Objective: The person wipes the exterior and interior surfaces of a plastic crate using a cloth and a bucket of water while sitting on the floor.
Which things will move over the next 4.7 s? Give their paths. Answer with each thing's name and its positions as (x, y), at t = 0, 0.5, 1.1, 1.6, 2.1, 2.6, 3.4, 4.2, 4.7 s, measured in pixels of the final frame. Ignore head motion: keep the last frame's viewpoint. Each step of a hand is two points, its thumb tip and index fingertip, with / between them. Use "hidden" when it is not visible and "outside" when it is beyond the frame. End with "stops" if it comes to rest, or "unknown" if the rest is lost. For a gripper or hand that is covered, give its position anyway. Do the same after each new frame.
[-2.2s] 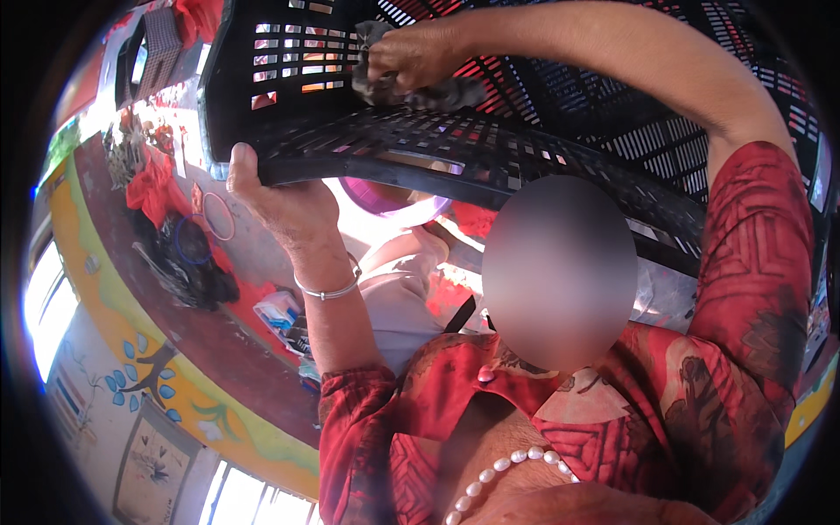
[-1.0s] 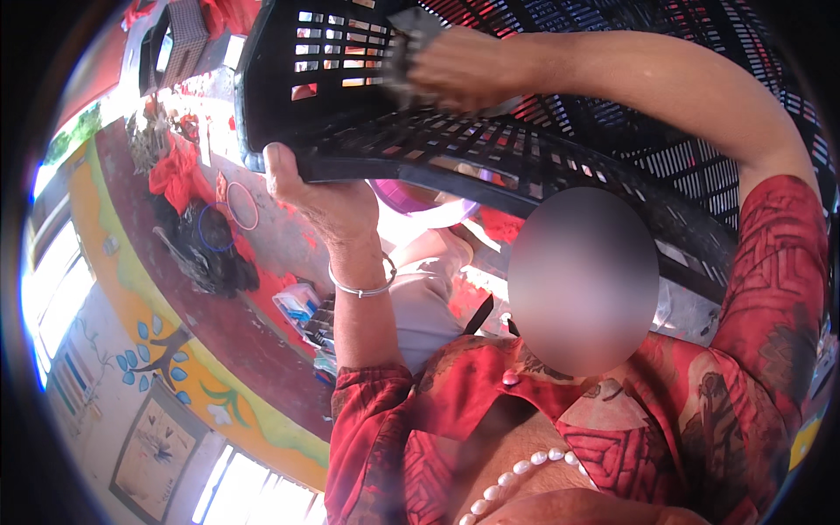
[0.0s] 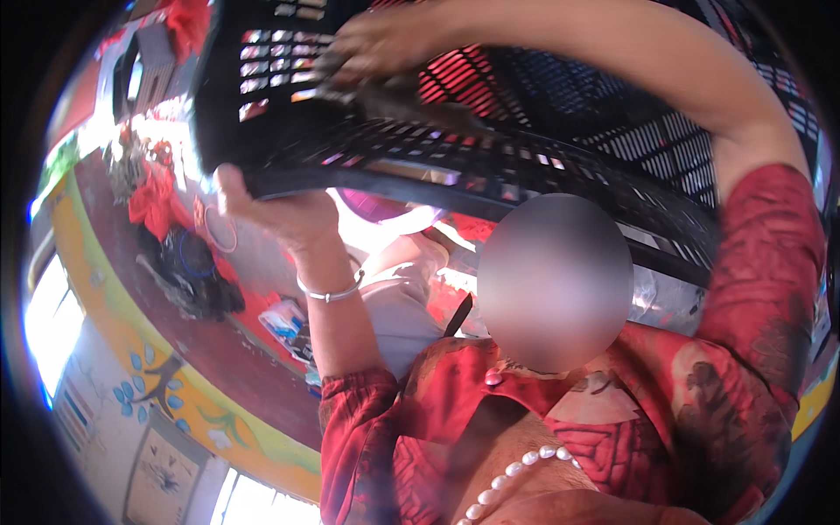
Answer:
large black plastic crate: (525, 98) (561, 58) (531, 49) outside outside (631, 2) (652, 12) outside (697, 14)
gray-brown cleaning cloth: (367, 89) (547, 115) (345, 85) (651, 37) outside outside hidden (542, 58) outside
left hand: (312, 131)/(230, 160) (289, 156)/(227, 160) (249, 169)/(243, 135) (210, 170)/(234, 119) (197, 184)/(219, 140) (220, 161)/(227, 118) (218, 153)/(237, 108) unknown
right hand: (351, 79)/(355, 66) (600, 126)/(585, 124) (357, 99)/(361, 89) (671, 61)/(672, 46) (558, 48)/(563, 40) outside unknown

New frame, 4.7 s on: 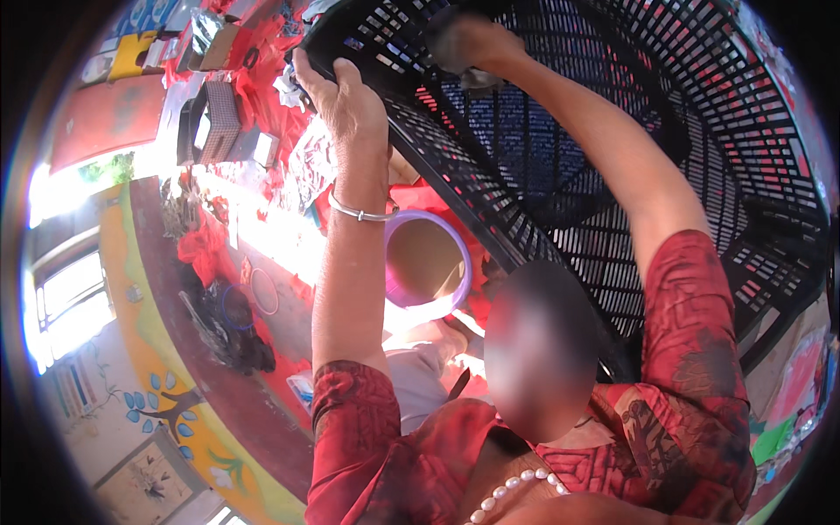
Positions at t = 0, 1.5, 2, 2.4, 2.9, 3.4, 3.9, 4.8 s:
large black plastic crate: (577, 144) (570, 179) (584, 185) (588, 189) (536, 204) (580, 177) (610, 119) (610, 90)
gray-brown cleaning cloth: (457, 52) (490, 72) (628, 273) (597, 233) (541, 170) (629, 307) (589, 266) (743, 446)
left hand: (347, 56)/(297, 57) (397, 64)/(329, 59) (385, 68)/(340, 63) (380, 70)/(339, 59) (407, 71)/(369, 44) (388, 64)/(336, 37) (340, 75)/(275, 53) (602, 312)/(590, 296)
right hand: (458, 50)/(453, 36) (520, 60)/(515, 60) (648, 288)/(637, 289) (729, 220)/(733, 212) (568, 206)/(549, 182) (635, 298)/(617, 285) (600, 275)/(581, 267) (777, 444)/(768, 429)

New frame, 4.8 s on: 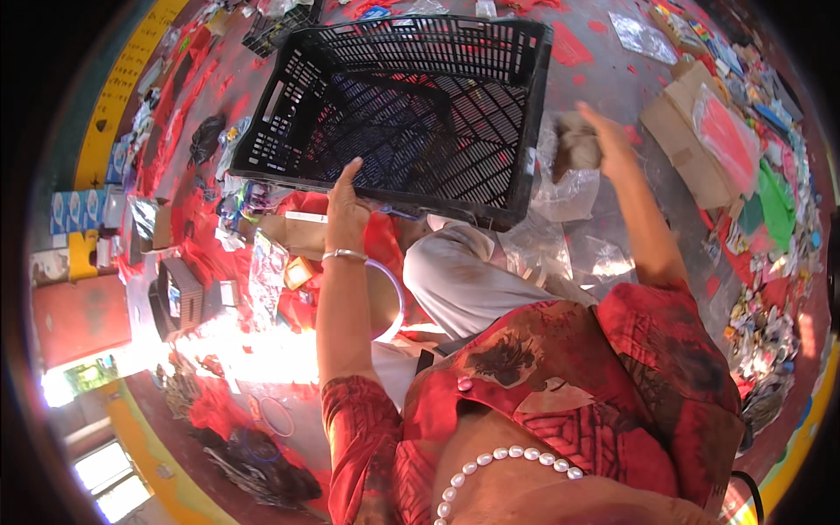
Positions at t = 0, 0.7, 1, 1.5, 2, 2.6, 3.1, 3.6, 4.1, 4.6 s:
large black plastic crate: (400, 118) (370, 114) (364, 118) (382, 133) stops
gray-brown cleaning cloth: (574, 144) (526, 113) (481, 96) (494, 98) (433, 276) (352, 313) (301, 375) (305, 363) (318, 345) (275, 281)
left hand: (355, 163)/(357, 168) (328, 163)/(332, 168) (347, 170)/(355, 173) (299, 341)/(301, 333) (325, 343)/(328, 335) (324, 346)/(330, 331) (290, 376)/(291, 362) (293, 364)/(295, 352) (305, 339)/(308, 332) (278, 263)/(268, 264)
right hand: (582, 106)/(573, 117) (508, 76)/(510, 80) (484, 127)/(488, 115) (484, 85)/(502, 77) (452, 280)/(447, 280) (363, 306)/(354, 307) (318, 325)/(300, 312) (368, 259)/(388, 247) (378, 231)/(375, 208) (350, 220)/(361, 202)

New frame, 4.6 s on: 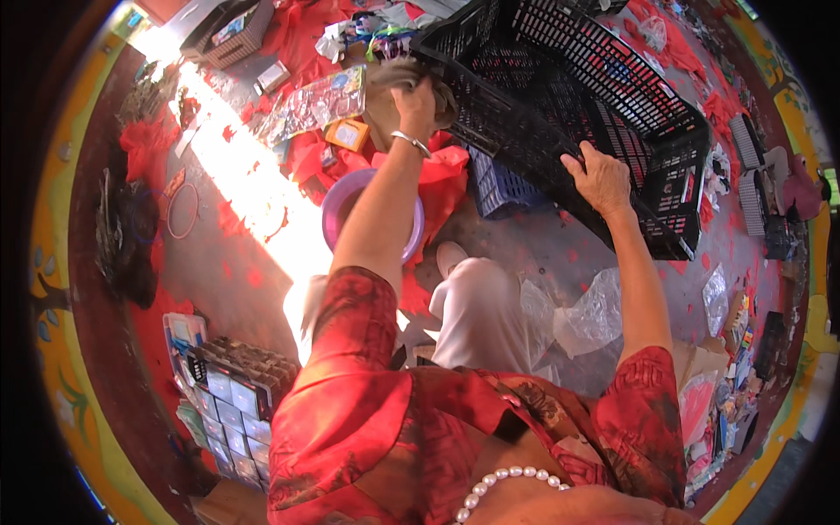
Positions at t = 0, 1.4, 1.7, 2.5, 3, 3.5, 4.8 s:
large black plastic crate: (571, 118) (587, 110) (586, 119) (574, 114) (586, 117) (582, 115) (585, 124)
gray-brown cleaning cloth: (409, 84) (486, 130) (435, 94) (403, 86) (444, 57) (458, 76) (448, 97)
left hand: (439, 78)/(429, 65) (473, 130)/(473, 104) (449, 115)/(436, 84) (401, 94)/(398, 67) (451, 67)/(440, 39) (457, 94)/(448, 60) (448, 111)/(444, 82)
right hand: (575, 155)/(594, 159) (575, 145)/(587, 148) (566, 162)/(577, 162) (570, 152)/(583, 154) (584, 139)/(593, 143) (584, 147)/(594, 148) (573, 144)/(584, 145)

